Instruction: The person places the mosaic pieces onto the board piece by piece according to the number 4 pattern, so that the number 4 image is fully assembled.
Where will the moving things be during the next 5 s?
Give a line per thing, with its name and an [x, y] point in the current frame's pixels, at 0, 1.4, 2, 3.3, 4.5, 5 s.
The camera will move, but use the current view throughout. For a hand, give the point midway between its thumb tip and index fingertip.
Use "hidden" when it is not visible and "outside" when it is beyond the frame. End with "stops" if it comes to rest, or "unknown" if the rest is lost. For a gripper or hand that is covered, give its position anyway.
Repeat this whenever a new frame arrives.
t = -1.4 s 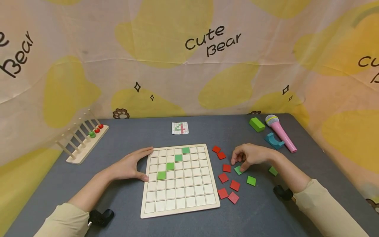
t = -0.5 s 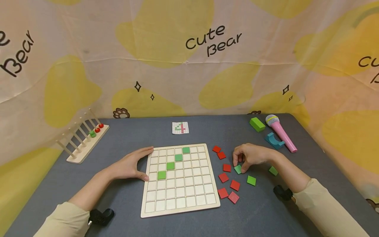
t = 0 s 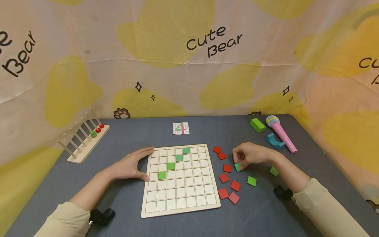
green square tile: [238, 167] [190, 154] [167, 165] [161, 184] stops
right hand: [237, 167] [187, 154] [162, 164] [158, 182] [163, 168] [197, 151]

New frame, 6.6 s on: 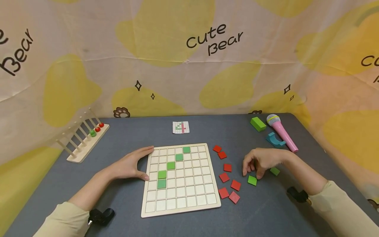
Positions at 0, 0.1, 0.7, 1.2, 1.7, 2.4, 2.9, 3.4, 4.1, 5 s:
lime green square tile: [252, 180] [252, 180] [252, 180] [251, 177] [248, 173] [232, 165] [215, 164] [199, 167] [178, 166] [165, 173]
right hand: [249, 178] [249, 179] [250, 182] [249, 177] [245, 172] [228, 165] [211, 164] [196, 166] [176, 164] [164, 170]

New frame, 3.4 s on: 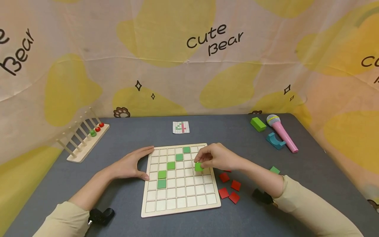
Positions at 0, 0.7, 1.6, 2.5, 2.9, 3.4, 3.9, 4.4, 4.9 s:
lime green square tile: [199, 167] [178, 166] [165, 173] [171, 183] stops
right hand: [196, 166] [176, 164] [164, 170] [169, 181] [169, 181] [169, 175] [196, 157] [225, 150] [250, 154]

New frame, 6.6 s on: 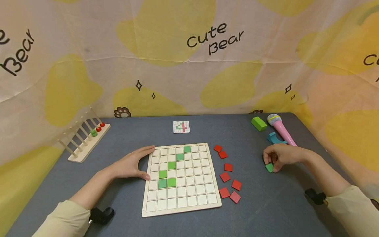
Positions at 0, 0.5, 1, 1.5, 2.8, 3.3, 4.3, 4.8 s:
green square tile: [270, 167] [269, 168] [257, 164] [235, 161] [188, 170] [182, 176] [181, 182] [181, 182]
right hand: [270, 169] [267, 167] [253, 164] [232, 161] [185, 169] [180, 174] [179, 179] [177, 178]

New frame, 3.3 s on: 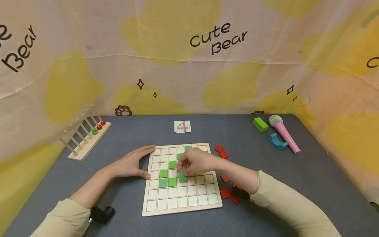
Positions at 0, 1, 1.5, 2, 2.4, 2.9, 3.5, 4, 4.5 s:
right hand: [181, 174] [180, 179] [178, 178] [193, 148] [206, 140] [214, 143] [218, 148] stops

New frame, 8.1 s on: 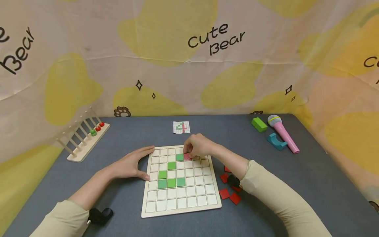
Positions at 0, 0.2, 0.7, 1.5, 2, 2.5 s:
right hand: [185, 156] [185, 156] [197, 145] [216, 149] [219, 154] [222, 156]

